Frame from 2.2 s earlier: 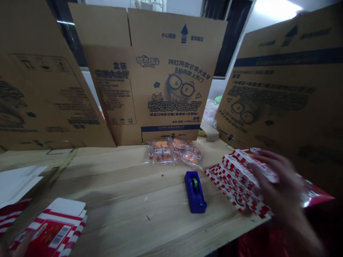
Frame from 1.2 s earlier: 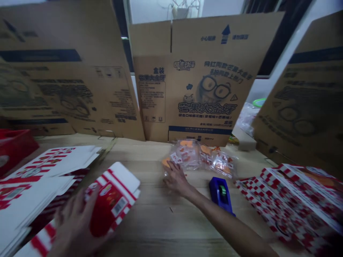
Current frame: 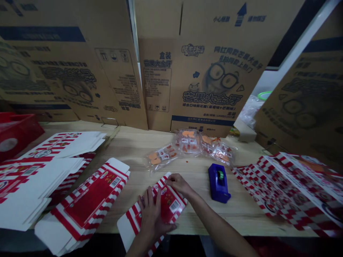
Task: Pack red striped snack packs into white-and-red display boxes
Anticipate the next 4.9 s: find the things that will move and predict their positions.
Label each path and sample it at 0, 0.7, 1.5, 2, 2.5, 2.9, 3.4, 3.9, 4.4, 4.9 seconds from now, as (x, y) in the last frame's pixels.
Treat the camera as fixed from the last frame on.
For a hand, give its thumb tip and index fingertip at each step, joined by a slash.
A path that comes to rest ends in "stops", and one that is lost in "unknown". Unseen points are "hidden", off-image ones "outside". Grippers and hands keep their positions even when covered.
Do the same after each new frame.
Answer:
red-and-white striped box: (153, 214) (155, 209) (171, 191) (174, 188) (178, 189) (173, 201) (164, 223) (168, 229) (166, 232) (166, 236)
left hand: (170, 224)/(159, 190) (170, 219)/(162, 189) (174, 211)/(155, 174) (172, 206)/(154, 174) (168, 210)/(162, 194) (163, 204)/(165, 213) (155, 202)/(158, 200) (156, 204)/(154, 187) (152, 194)/(152, 195) (156, 198)/(157, 198)
right hand: (166, 183)/(167, 184) (169, 189)/(165, 191) unknown

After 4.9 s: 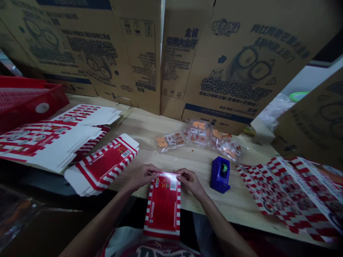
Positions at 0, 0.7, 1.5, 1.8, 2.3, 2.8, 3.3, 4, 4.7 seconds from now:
red-and-white striped box: (164, 203) (164, 206) (165, 199) (168, 201) (166, 202) (163, 196) (156, 203) (149, 193) (159, 168)
left hand: (159, 173)/(161, 173) (158, 175)/(159, 179) (162, 174)/(163, 170) (165, 177)/(167, 173) (164, 176)/(164, 173) (166, 169)/(166, 166) (171, 176)/(172, 176) (156, 167)/(159, 166) (154, 188)/(156, 161)
right hand: (178, 175)/(178, 176) (178, 177)/(179, 180) (229, 182)/(230, 183) (227, 180)/(226, 182) (225, 171)/(224, 174) (220, 179)/(218, 181) (178, 183)/(183, 186) (163, 167)/(163, 169) (159, 134)/(160, 133)

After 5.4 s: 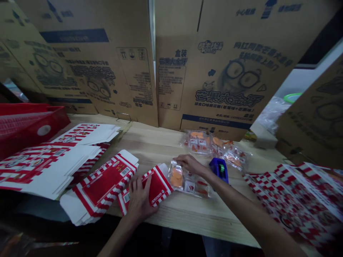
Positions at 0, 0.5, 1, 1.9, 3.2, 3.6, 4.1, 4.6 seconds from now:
red-and-white striped box: (147, 190) (151, 193) (156, 195) (172, 238) (170, 244) stops
clear snack pack with orange candy: (189, 182) (179, 181) hidden hidden hidden hidden hidden hidden
left hand: (154, 201)/(150, 175) (159, 209)/(155, 180) (165, 207)/(160, 179) (167, 218)/(165, 201) (164, 201)/(164, 205) (164, 205)/(164, 208) (167, 209)/(167, 211) (170, 206)/(169, 205)

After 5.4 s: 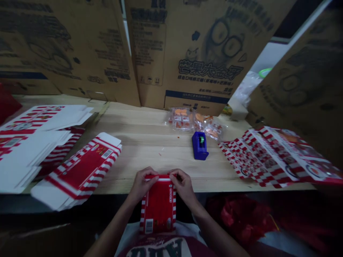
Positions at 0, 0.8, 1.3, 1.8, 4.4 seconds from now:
red-and-white striped box: (81, 170) (81, 170) (81, 170) (81, 170) (140, 154)
left hand: (158, 176)/(157, 179) (150, 176)/(150, 176) (154, 178)/(152, 176) (158, 179)/(158, 179) (149, 166)/(130, 136)
right hand: (172, 175)/(172, 175) (205, 151)/(203, 154) (202, 160)/(202, 164) (160, 183)/(164, 177) (186, 167)/(186, 148)

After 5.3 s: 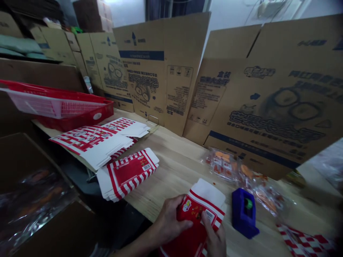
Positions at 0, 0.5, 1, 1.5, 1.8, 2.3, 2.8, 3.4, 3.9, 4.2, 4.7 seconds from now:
red-and-white striped box: (194, 223) (187, 218) (185, 222) (177, 235) (177, 237) (177, 238) (175, 241) (178, 247) (174, 246) (176, 242) (173, 228)
left hand: (193, 225)/(193, 199) (187, 209)/(184, 196) (179, 204)/(180, 200) (176, 210)/(176, 189) (175, 199)/(176, 196) (175, 196)/(175, 194) (174, 201)/(176, 200) (177, 206)/(177, 211) (173, 209)/(172, 207) (175, 205)/(172, 199) (179, 191)/(176, 188)
right hand: (204, 214)/(203, 208) (195, 221)/(192, 211) (196, 217)/(192, 210) (200, 215)/(202, 205) (199, 212)/(196, 208) (198, 212)/(198, 207) (195, 213)/(194, 214) (197, 217)/(196, 221) (233, 222)/(234, 215) (253, 219)/(253, 222) unknown

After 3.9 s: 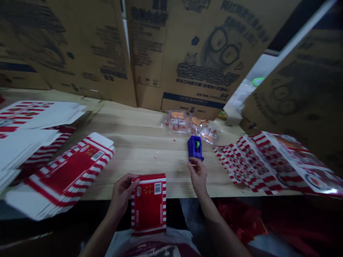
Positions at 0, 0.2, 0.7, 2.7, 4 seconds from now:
red-and-white striped box: (149, 204) (150, 201) (143, 195) (143, 173) (134, 183)
clear snack pack with orange candy: (177, 121) (177, 121) (177, 121) (177, 122) (171, 171)
left hand: (140, 180)/(139, 178) (140, 176)/(138, 171) (140, 163)/(138, 161) (142, 176)/(150, 167) (145, 197)/(141, 167)
right hand: (189, 163)/(190, 157) (202, 153)/(202, 155) unknown

